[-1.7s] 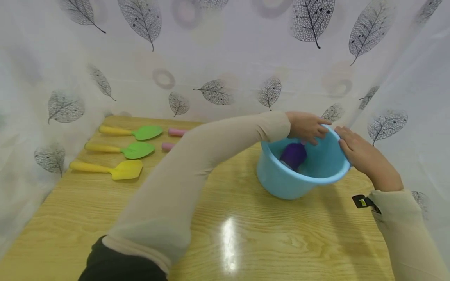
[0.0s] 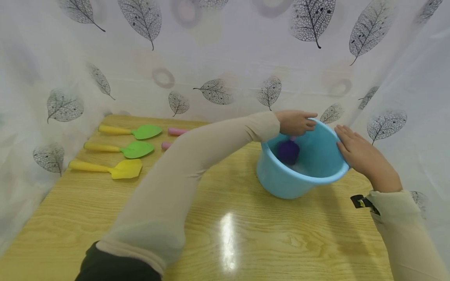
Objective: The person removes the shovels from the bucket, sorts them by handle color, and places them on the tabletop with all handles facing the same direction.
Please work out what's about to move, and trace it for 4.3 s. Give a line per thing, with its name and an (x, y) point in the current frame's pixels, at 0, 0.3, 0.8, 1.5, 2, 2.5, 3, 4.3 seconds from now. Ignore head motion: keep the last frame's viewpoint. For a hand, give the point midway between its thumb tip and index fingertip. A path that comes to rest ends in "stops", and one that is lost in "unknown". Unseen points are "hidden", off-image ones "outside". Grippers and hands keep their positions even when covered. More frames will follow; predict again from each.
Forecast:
purple shovel with pink handle: (291, 141) (295, 144) (295, 145) (297, 139) (298, 133) (299, 130) (294, 130) (266, 125)
left hand: (299, 133) (302, 131) (299, 134) (297, 129) (295, 121) (293, 121) (287, 121) (253, 119)

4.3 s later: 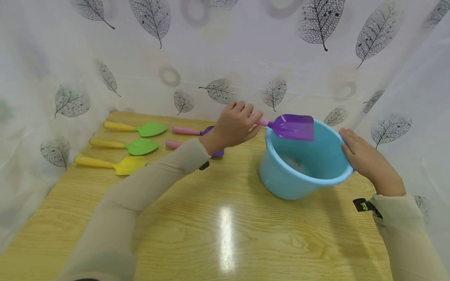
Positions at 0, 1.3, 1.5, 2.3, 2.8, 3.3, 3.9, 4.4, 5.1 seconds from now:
purple shovel with pink handle: (273, 125) (225, 128) (217, 133) (207, 155) (202, 160) (199, 162) (193, 164) (192, 167) (191, 168)
left hand: (259, 119) (210, 128) (205, 133) (194, 154) (193, 158) (191, 159) (184, 163) (183, 165) (183, 166)

